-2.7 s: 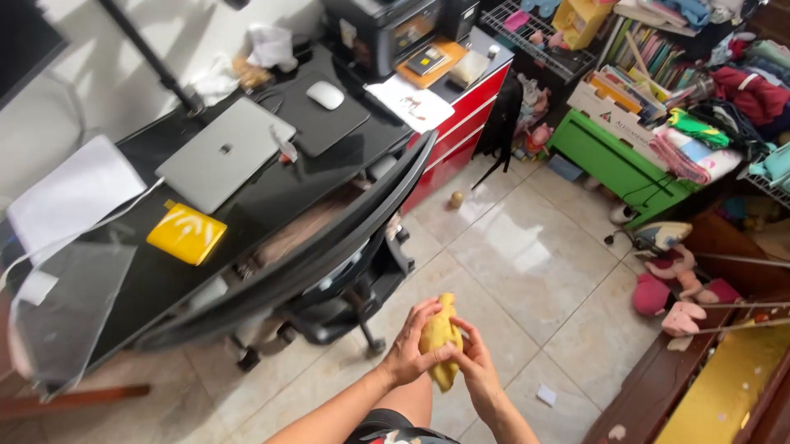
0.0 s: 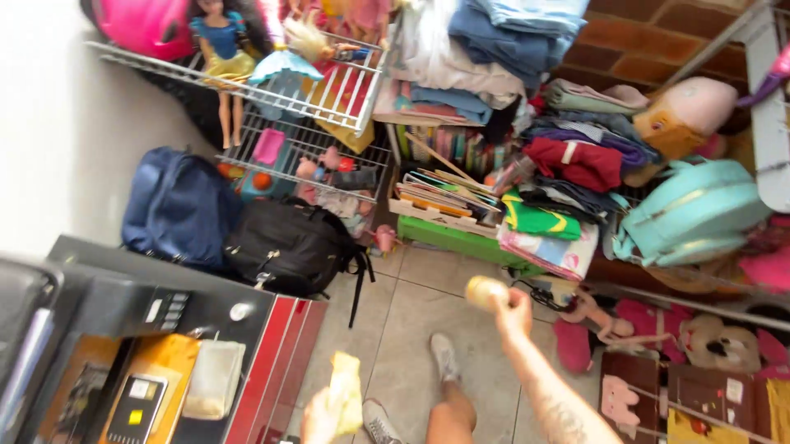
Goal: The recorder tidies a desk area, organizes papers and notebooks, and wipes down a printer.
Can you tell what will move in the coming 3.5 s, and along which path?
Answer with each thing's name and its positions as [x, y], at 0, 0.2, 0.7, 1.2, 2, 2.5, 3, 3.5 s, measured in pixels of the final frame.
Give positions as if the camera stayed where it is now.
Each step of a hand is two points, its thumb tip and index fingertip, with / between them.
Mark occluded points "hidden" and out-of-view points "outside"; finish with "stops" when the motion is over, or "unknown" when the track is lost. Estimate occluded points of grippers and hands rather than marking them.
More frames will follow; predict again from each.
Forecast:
yellow cloth: [344, 392] [319, 428] [384, 406] outside outside outside outside outside
small round tan container: [485, 292] [501, 242] [491, 238] hidden hidden hidden hidden hidden
left hand: [345, 396]/[335, 397] [328, 425]/[319, 420] [388, 420]/[372, 406] outside outside outside outside outside
right hand: [494, 296]/[508, 291] [512, 243]/[522, 248] [492, 235]/[508, 231] [365, 353]/[362, 338] outside outside outside outside

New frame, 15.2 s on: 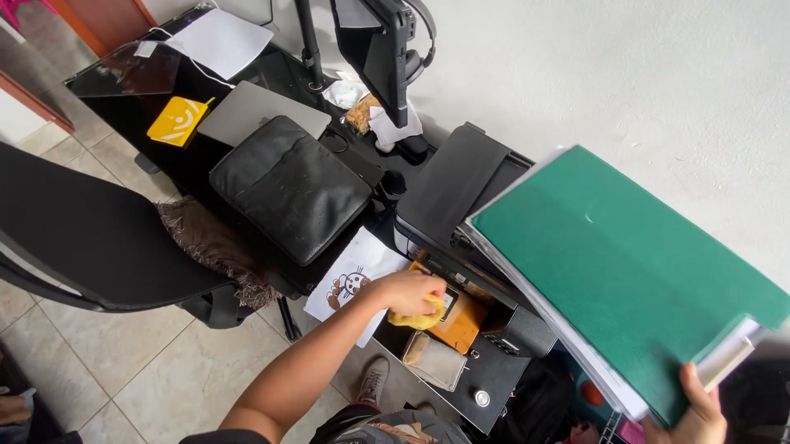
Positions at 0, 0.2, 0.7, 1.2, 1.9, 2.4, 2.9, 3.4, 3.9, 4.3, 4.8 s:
yellow cloth: [420, 312] [360, 337] [298, 360] [275, 337] [289, 326] [309, 332] [372, 302] [364, 293] stops
green folder with papers: [617, 271] [534, 228] [500, 218] [476, 199] stops
orange notebook: [457, 318] [457, 318] [457, 318] [457, 318] [457, 318] [448, 320] [402, 356] [392, 322] [347, 327] [322, 334] [426, 270]
small black spiral notepad: [446, 301] [446, 301] [446, 301] [446, 301] [446, 301] [440, 306] [393, 357] [378, 333] [319, 368] [317, 372] [384, 304]
brown Beefeater card: hidden hidden hidden hidden hidden hidden [383, 320] [317, 266] [290, 296] [292, 314] [364, 217]
left hand: [434, 313]/[435, 301] [376, 332]/[376, 322] [305, 346]/[302, 336] [275, 322]/[276, 321] [297, 308]/[300, 307] [315, 311]/[320, 314] [372, 290]/[372, 283] [381, 330]/[397, 293] [354, 327]/[361, 326] [344, 333]/[348, 342] [398, 252]/[405, 258]
right hand: [671, 349]/[676, 325] [600, 288]/[599, 272] [549, 279]/[567, 263] [367, 374]/[373, 339] [427, 308]/[422, 322] [428, 307]/[436, 317] [383, 368]/[397, 367] [358, 343]/[389, 349] [345, 346]/[366, 358] [334, 368]/[353, 376] [464, 327]/[470, 336]

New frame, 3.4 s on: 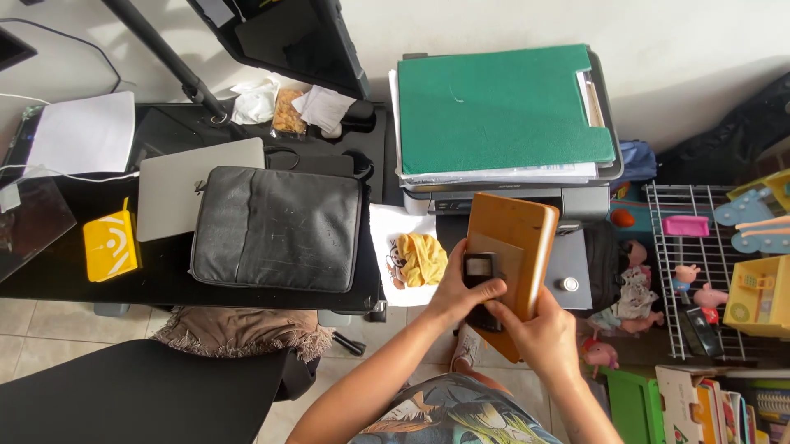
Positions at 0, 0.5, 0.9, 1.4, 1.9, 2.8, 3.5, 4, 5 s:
orange notebook: [509, 265] [469, 299] [467, 322] [546, 195] [586, 83] [598, 37] stops
small black spiral notepad: [480, 284] [447, 348] [443, 352] [465, 257] [458, 198] [496, 111] [526, 89] [571, 51] [569, 67]
brown Beefeater card: [496, 265] [455, 307] [454, 320] [497, 199] [530, 114] [571, 46] [564, 34] stops
left hand: [497, 279]/[471, 240] [463, 294]/[453, 290] [449, 306]/[452, 310] [453, 205]/[456, 206] [456, 129]/[458, 127] [530, 65]/[510, 78] [546, 21]/[530, 40] outside/[568, 14] [535, 85]/[516, 70]
right hand: [491, 303]/[515, 289] [474, 314]/[494, 310] [482, 338]/[497, 332] [569, 225]/[572, 228] [591, 98]/[584, 107] [562, 92]/[589, 85] [570, 91]/[598, 73] [591, 43]/[584, 56] [586, 69]/[594, 63]

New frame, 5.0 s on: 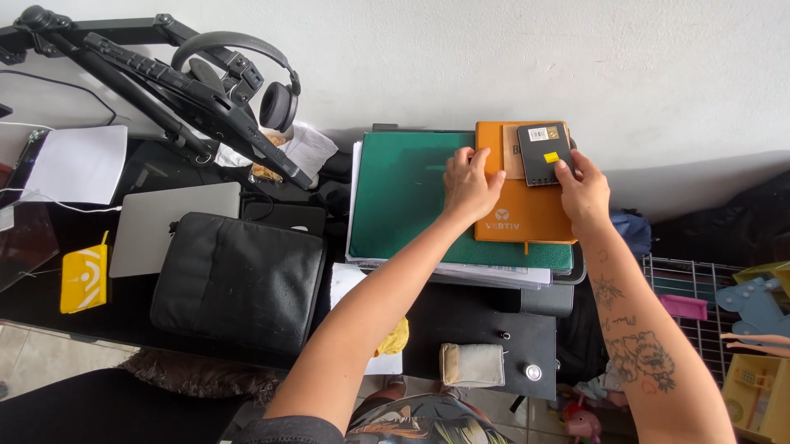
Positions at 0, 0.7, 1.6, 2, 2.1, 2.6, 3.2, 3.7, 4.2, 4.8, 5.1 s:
yellow cloth: [394, 338] [394, 338] [394, 338] [394, 338] [394, 338] [394, 338] [394, 338] [394, 338] [389, 326] [417, 324] [409, 334]
black laptop sleeve: [239, 281] [239, 281] [239, 281] [239, 281] [239, 281] [239, 281] [239, 281] [239, 281] [250, 283] [235, 285] [259, 320]
beige zip pouch: [473, 365] [473, 365] [424, 349] [413, 166] [410, 144] [419, 141] stops
paper with cat drawing: [364, 314] [364, 314] [364, 314] [364, 314] [364, 314] [364, 314] [364, 314] [364, 314] [370, 313] [404, 308] [413, 308]
left hand: [503, 172]/[485, 152] [523, 165]/[512, 147] [417, 347]/[416, 326] [394, 160]/[392, 152] [394, 130]/[390, 133] [412, 128]/[386, 101] [390, 194]/[364, 170] [366, 235]/[345, 214] [333, 332]/[302, 294] [294, 332]/[290, 312] [315, 379]/[301, 358]
right hand: [557, 163]/[570, 153] [552, 177]/[586, 152] [432, 382]/[427, 317] [441, 238]/[454, 175] [449, 240]/[461, 189] [453, 295]/[454, 270] [544, 249]/[588, 220] [506, 297]/[535, 277] [376, 365]/[354, 328] [391, 360]/[385, 304] [347, 287]/[356, 279]

